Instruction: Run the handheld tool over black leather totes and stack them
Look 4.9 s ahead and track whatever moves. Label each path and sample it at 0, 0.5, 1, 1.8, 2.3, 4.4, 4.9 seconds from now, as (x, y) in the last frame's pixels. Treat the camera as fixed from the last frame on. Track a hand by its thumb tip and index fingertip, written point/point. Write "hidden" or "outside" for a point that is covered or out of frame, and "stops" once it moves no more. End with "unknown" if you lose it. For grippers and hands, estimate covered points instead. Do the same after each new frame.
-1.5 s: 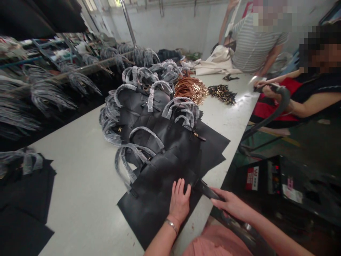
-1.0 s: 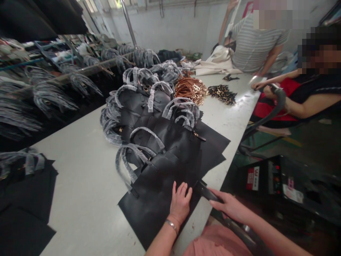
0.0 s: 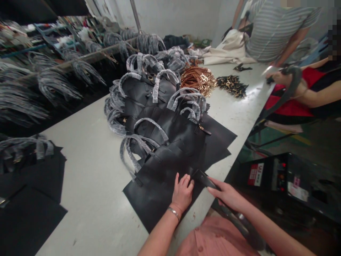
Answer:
black handheld nozzle tool with hose: (210, 186) (207, 177) (199, 157) (189, 147) (185, 150) (182, 179) (180, 181)
black leather tote panel with wrapped handle: (161, 188) (162, 193) (169, 201) (143, 191) stops
left hand: (190, 188)/(195, 181) (194, 187)/(188, 172) (191, 177)/(188, 166) (189, 175)/(185, 163) unknown
right hand: (208, 188)/(205, 179) (206, 183)/(207, 171) (193, 156)/(192, 151) (184, 148)/(184, 142) (180, 150)/(180, 145) (182, 182)/(179, 171) (178, 191)/(174, 178)

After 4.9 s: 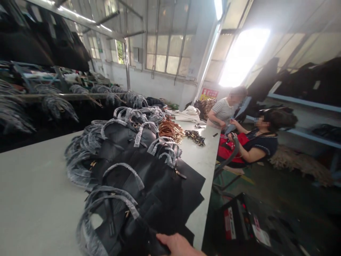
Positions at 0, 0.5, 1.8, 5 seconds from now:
black handheld nozzle tool with hose: (159, 245) outside outside hidden
black leather tote panel with wrapped handle: (136, 246) hidden outside outside
right hand: outside/(152, 243) outside/(157, 244) outside/(146, 253) (157, 254)/(159, 241)

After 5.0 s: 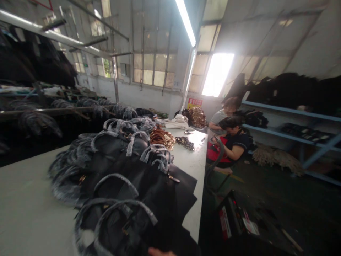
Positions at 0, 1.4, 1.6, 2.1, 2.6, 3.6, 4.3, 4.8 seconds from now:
black leather tote panel with wrapped handle: (147, 246) outside outside outside outside outside stops
left hand: (145, 223)/(140, 221) outside outside outside outside outside outside outside
right hand: (158, 243)/(158, 233) outside outside outside/(143, 248) outside outside outside outside

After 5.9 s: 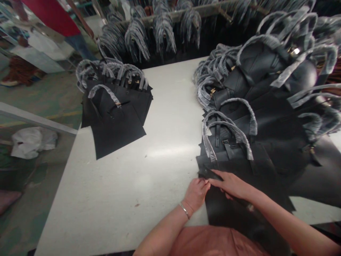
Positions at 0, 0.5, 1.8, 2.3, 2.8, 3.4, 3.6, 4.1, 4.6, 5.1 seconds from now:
black handheld nozzle tool with hose: (213, 176) (210, 164) hidden hidden (331, 232) (277, 210) (271, 205) (260, 193) (246, 182) (227, 169)
black leather tote panel with wrapped handle: (240, 199) (240, 199) hidden hidden (241, 189) (224, 197) stops
right hand: (208, 177)/(209, 171) (205, 163)/(205, 161) unknown

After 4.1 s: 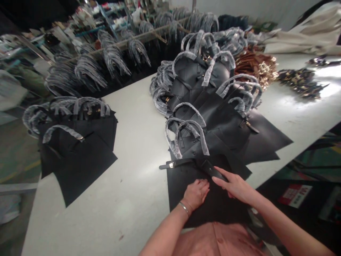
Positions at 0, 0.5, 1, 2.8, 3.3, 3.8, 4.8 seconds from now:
black handheld nozzle tool with hose: (217, 175) (207, 170) (191, 164) (207, 189) hidden hidden (222, 182)
black leather tote panel with wrapped handle: (200, 192) (200, 192) (200, 192) (197, 185) (197, 178) (198, 169) (197, 191)
left hand: (209, 191)/(210, 185) (208, 190)/(209, 185) (207, 189)/(208, 187) (174, 160)/(177, 158) unknown
right hand: (213, 176)/(214, 168) (204, 174)/(203, 167) (188, 167)/(190, 161) (208, 200)/(202, 178) unknown

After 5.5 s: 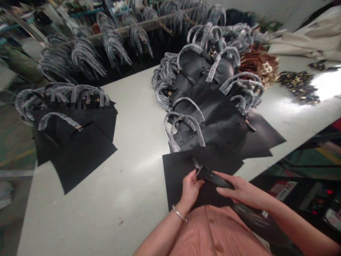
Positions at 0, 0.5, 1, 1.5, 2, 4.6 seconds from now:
black handheld nozzle tool with hose: (217, 181) (256, 176) (247, 183) (240, 180) (256, 181) (274, 181)
black leather tote panel with wrapped handle: (196, 181) (199, 179) (199, 181) (142, 190) (128, 177) (128, 177)
left hand: (204, 182)/(204, 172) (196, 161)/(195, 149) (193, 159)/(191, 155) (136, 165)/(133, 161) (213, 169)/(214, 157) (244, 162)/(244, 163)
right hand: (215, 185)/(211, 170) (253, 182)/(251, 171) (245, 188)/(243, 174) (235, 184)/(235, 172) (251, 180)/(251, 176) (279, 187)/(270, 174)

